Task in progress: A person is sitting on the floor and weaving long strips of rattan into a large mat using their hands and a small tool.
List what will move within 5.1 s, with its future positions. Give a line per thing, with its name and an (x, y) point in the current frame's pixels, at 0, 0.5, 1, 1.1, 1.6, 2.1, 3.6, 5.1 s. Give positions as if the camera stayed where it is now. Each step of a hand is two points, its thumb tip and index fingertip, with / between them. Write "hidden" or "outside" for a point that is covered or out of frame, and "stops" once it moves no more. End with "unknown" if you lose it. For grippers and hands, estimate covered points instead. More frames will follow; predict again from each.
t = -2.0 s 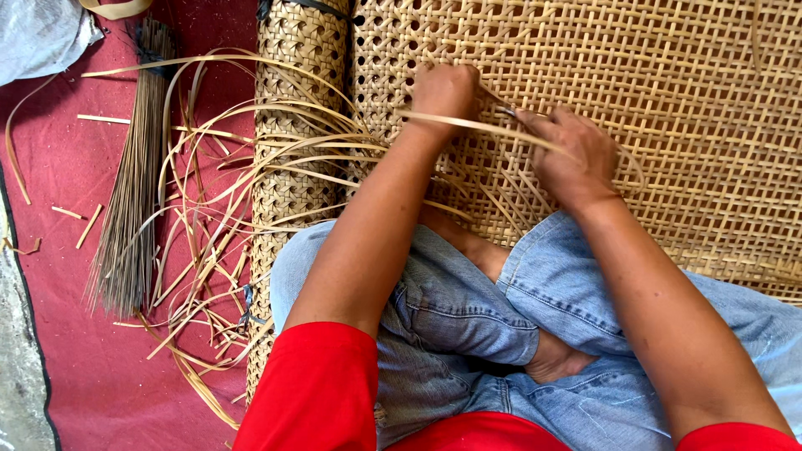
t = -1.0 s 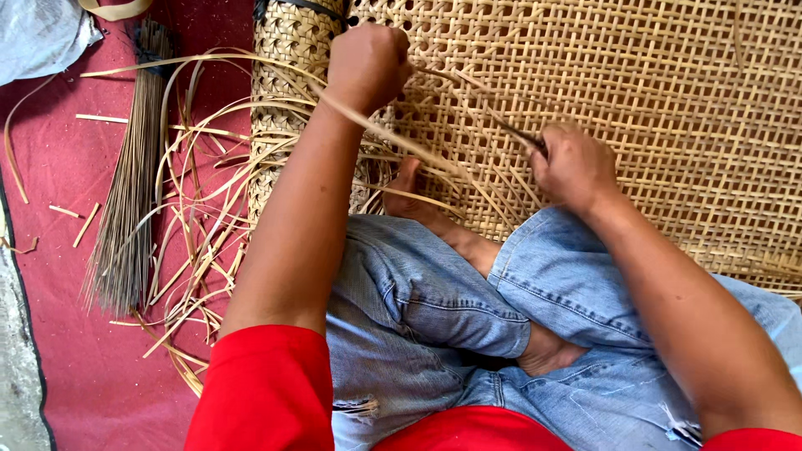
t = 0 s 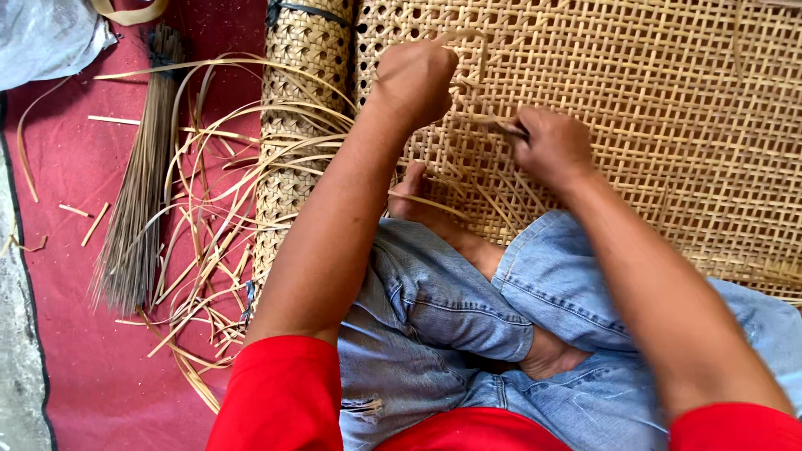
red-handled metal weaving tool: (516, 130) (766, 240) (517, 130) (516, 130) (666, 264) (740, 296) (560, 160) (549, 146)
long rattan strip: (476, 75) (595, 202) (640, 56) (647, 62) (689, 159) (610, 147) (473, 61) (508, 64)
left hand: (433, 82)/(435, 83) (458, 81)/(461, 83) (450, 97)/(480, 73) (444, 92)/(479, 61) (471, 77)/(463, 88) (536, 135)/(532, 138) (482, 145)/(496, 125) (471, 122)/(479, 124)
right hand: (522, 138)/(521, 142) (738, 252)/(765, 255) (503, 139)/(519, 143) (506, 137)/(519, 142) (641, 274)/(635, 261) (728, 300)/(710, 264) (538, 175)/(536, 175) (533, 150)/(508, 132)

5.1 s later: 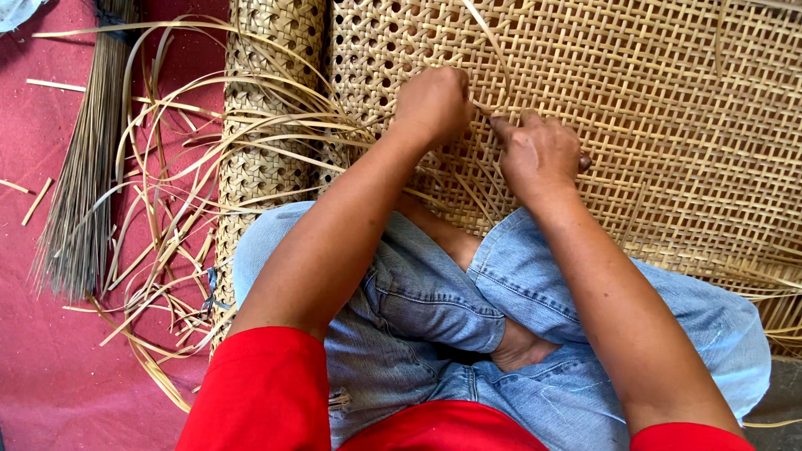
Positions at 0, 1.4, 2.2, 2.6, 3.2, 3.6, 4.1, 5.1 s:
red-handled metal weaving tool: (533, 138) (561, 168) (507, 160) (517, 157) (524, 156) (524, 150) (585, 223) (562, 195)
long rattan strip: (495, 48) (527, 64) (515, 59) (518, 63) (516, 65) (517, 61) (513, 171) (453, 82)
left hand: (454, 108)/(462, 111) (491, 158)/(515, 138) (485, 136)/(476, 129) (470, 131)/(467, 127) (469, 131)/(470, 133) (469, 133)/(489, 110) (489, 155)/(505, 145) (486, 152)/(482, 147)
right hand: (516, 141)/(492, 121) (528, 167)/(537, 170) (493, 162)/(495, 139) (524, 169)/(511, 142) (534, 166)/(522, 148) (511, 158)/(518, 168) (557, 231)/(572, 245) (540, 193)/(527, 180)

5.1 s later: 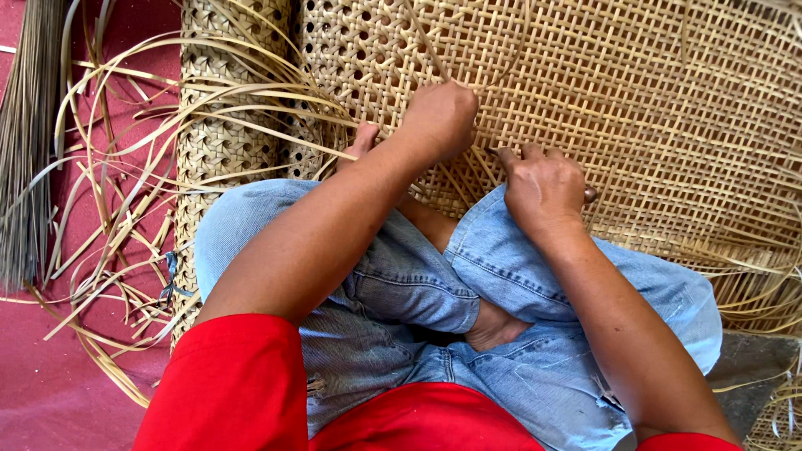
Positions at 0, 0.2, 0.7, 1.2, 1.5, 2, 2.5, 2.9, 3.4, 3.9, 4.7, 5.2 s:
red-handled metal weaving tool: (539, 173) (534, 169) (509, 145) (563, 177) (578, 193) (552, 178) (525, 162) (689, 243) (631, 192) (517, 165) (542, 242) (514, 265)
long rattan strip: (432, 53) (434, 55) (442, 70) (518, 170) (522, 173) (475, 67) (479, 79) (574, 196) (695, 257) (727, 305) hidden hidden
left hand: (465, 128)/(462, 123) (458, 129)/(461, 119) (474, 136)/(472, 138) (442, 83)/(447, 72) (425, 74)/(409, 83) (465, 34)/(454, 36) (491, 22)/(478, 28) (471, 86)/(476, 90) (459, 92)/(461, 92) (442, 105)/(458, 86) (388, 289)/(384, 279) (441, 283)/(450, 260)
right hand: (518, 170)/(505, 158) (511, 161)/(494, 144) (494, 159)/(505, 161) (552, 193)/(551, 202) (561, 203)/(577, 188) (712, 224)/(741, 241) (507, 172)/(515, 178) (670, 249)/(678, 259) (597, 203)/(605, 194) (492, 167)/(486, 158) (519, 242)/(532, 237) (495, 278)/(503, 266)

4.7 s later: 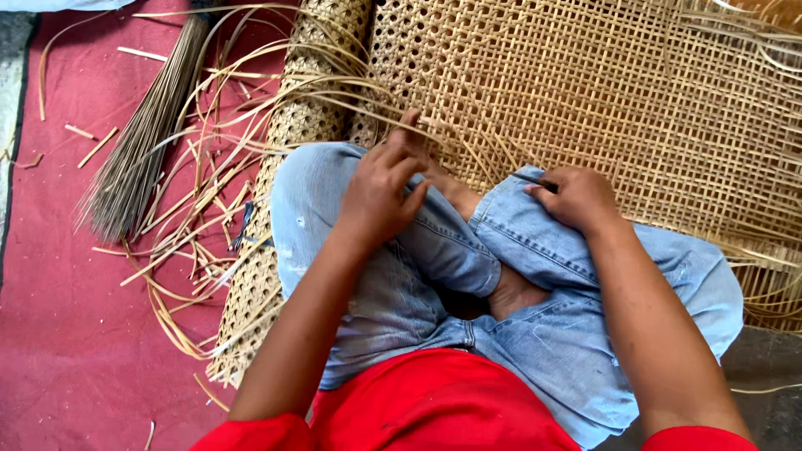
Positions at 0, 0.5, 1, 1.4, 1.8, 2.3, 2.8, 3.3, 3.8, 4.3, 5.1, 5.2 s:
red-handled metal weaving tool: (548, 187) (526, 207) (546, 297) (542, 238) (589, 232) (496, 174) (502, 182) (546, 181) (529, 116) (531, 87) (535, 52) (537, 50)
long rattan strip: hidden hidden hidden hidden hidden (377, 129) (400, 141) (498, 160) (418, 134) (410, 126) stops
left hand: (428, 177)/(427, 167) (465, 226)/(474, 207) (502, 293)/(483, 298) (493, 220)/(492, 215) (460, 185)/(453, 183) (445, 161)/(444, 164) (471, 140)/(479, 152) (489, 138)/(481, 160) (467, 134)/(474, 157) (473, 123)/(462, 131) (474, 129)/(464, 132) (474, 128)/(467, 135)
right hand: (529, 185)/(540, 187) (510, 214)/(517, 214) (528, 301)/(535, 308) (519, 239)/(523, 243) (560, 227)/(566, 224) (488, 182)/(498, 178) (500, 187)/(504, 185) (531, 188)/(534, 187) (514, 107)/(515, 89) (513, 76)/(508, 63) (514, 45)/(515, 28) (517, 42)/(516, 25)

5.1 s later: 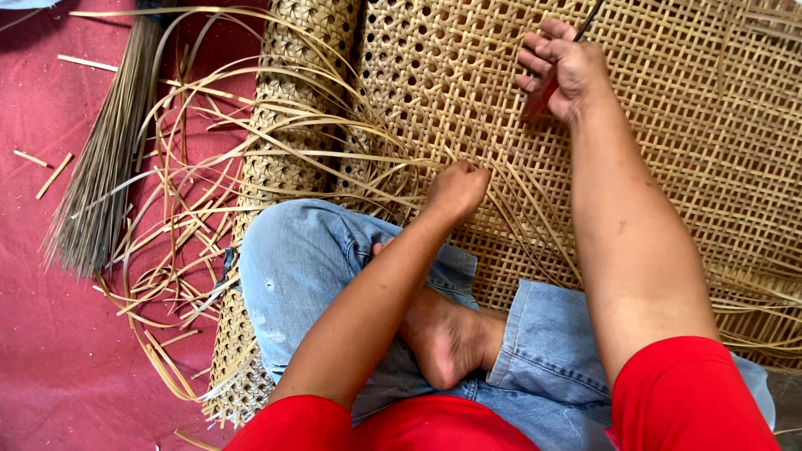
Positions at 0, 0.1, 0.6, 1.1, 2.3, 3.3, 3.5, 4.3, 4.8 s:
red-handled metal weaving tool: (564, 60) (568, 59) (572, 63) (549, 78) (762, 349) (629, 306) (626, 282) (531, 245) (525, 215)
long rattan strip: (407, 160) (406, 158) (409, 145) (403, 160) (613, 297) (513, 237) (510, 218) (445, 146) (443, 152)
left hand: (484, 173)/(471, 165) (484, 172)/(475, 170) (485, 167)/(471, 153) (485, 166)/(464, 146) (548, 251)/(550, 263) (572, 308)/(571, 267) (470, 234)/(471, 202) (469, 203)/(465, 206) (457, 185)/(456, 179)
right hand: (539, 52)/(540, 24) (542, 49)/(541, 21) (541, 57)/(535, 25) (524, 71)/(516, 39) (685, 350)/(665, 331) (572, 299)/(573, 307) (584, 280)/(583, 284) (535, 255)/(529, 233) (491, 208)/(506, 215)

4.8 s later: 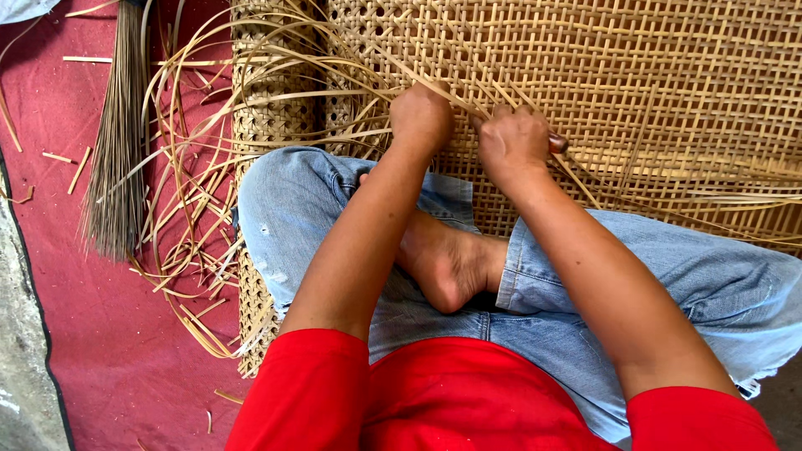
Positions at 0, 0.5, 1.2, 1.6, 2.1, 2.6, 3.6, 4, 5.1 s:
red-handled metal weaving tool: (514, 129) (526, 137) (538, 146) (530, 163) (536, 155) (526, 154) (525, 155) (535, 150) (531, 148)
long rattan strip: (420, 79) (429, 57) (497, 40) (487, 44) (478, 53) (494, 46) (492, 54) (486, 45) (481, 47)
left hand: (439, 111)/(438, 106) (448, 116)/(449, 106) (487, 140)/(500, 130) (486, 128)/(473, 124) (473, 156)/(485, 150) (491, 121)/(488, 96) (492, 132)/(499, 129) (490, 130)/(492, 125) (454, 120)/(456, 121)
right hand: (477, 127)/(495, 134) (507, 130)/(485, 112) (507, 140)/(511, 144) (517, 154)/(500, 140) (512, 151)/(497, 138) (513, 148)/(496, 132) (516, 154)/(519, 159) (511, 143)/(510, 145) (511, 137)/(496, 139)

